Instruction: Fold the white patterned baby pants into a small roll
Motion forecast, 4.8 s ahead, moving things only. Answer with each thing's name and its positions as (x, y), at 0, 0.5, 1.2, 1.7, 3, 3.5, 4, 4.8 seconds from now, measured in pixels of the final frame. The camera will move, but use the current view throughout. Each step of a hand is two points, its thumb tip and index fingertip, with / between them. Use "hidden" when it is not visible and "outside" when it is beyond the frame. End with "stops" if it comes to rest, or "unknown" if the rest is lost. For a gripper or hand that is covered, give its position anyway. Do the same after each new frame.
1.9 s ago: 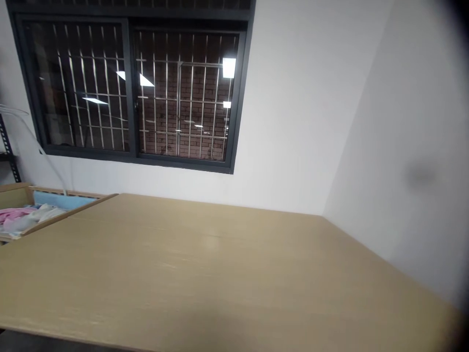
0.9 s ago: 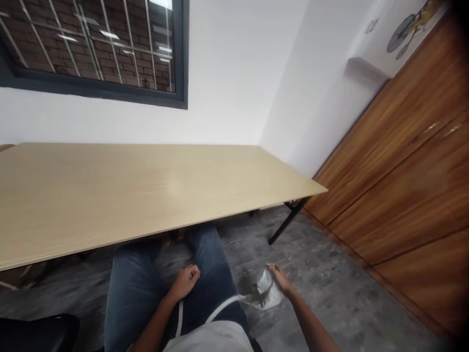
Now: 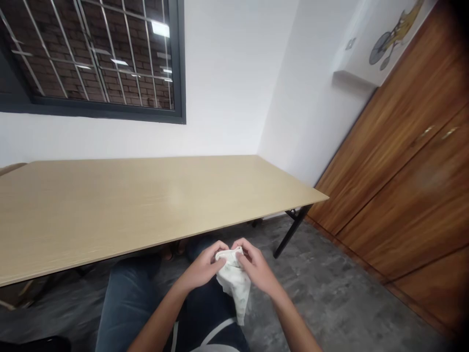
white patterned baby pants: (234, 278) (199, 250) (173, 197) (175, 191) (168, 188) (157, 202) (168, 194) (172, 198)
left hand: (227, 258)/(230, 254) (176, 236)/(177, 237) (154, 170)/(154, 176) (157, 179)/(154, 182) (176, 189)/(174, 193) (144, 217)/(147, 224) (186, 222)/(194, 213) (182, 223)/(193, 210)
right hand: (236, 251)/(233, 251) (219, 214)/(216, 209) (190, 168)/(187, 164) (191, 175)/(189, 171) (175, 168)/(180, 170) (160, 190)/(159, 188) (173, 193)/(167, 198) (164, 183)/(160, 178)

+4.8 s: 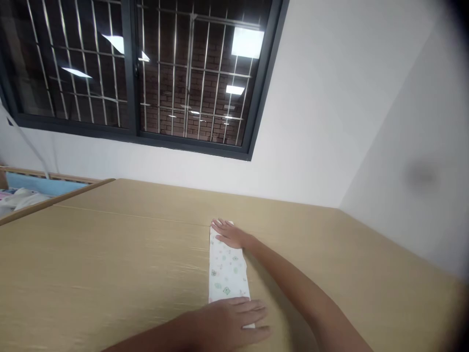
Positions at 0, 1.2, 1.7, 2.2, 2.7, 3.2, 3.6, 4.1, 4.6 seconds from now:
white patterned baby pants: (228, 271) (227, 255) (233, 250) (225, 241) (224, 240) (229, 248) (227, 249) (226, 246) (233, 258)
left hand: outside/(274, 330) (223, 279)/(225, 267) (226, 255)/(229, 253) (224, 231)/(222, 221) (226, 237)/(221, 227) (223, 252)/(218, 237) (222, 268)/(220, 257) (213, 263)/(218, 258) (222, 251)/(217, 253)

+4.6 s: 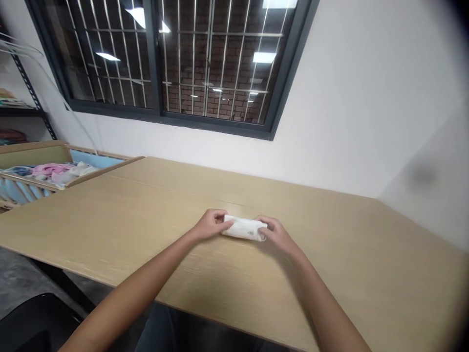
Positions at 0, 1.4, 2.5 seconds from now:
left hand: (234, 221)/(230, 223) (238, 231)/(237, 220) (239, 244)/(240, 224)
right hand: (258, 229)/(251, 225) (245, 230)/(244, 220) (236, 240)/(237, 222)

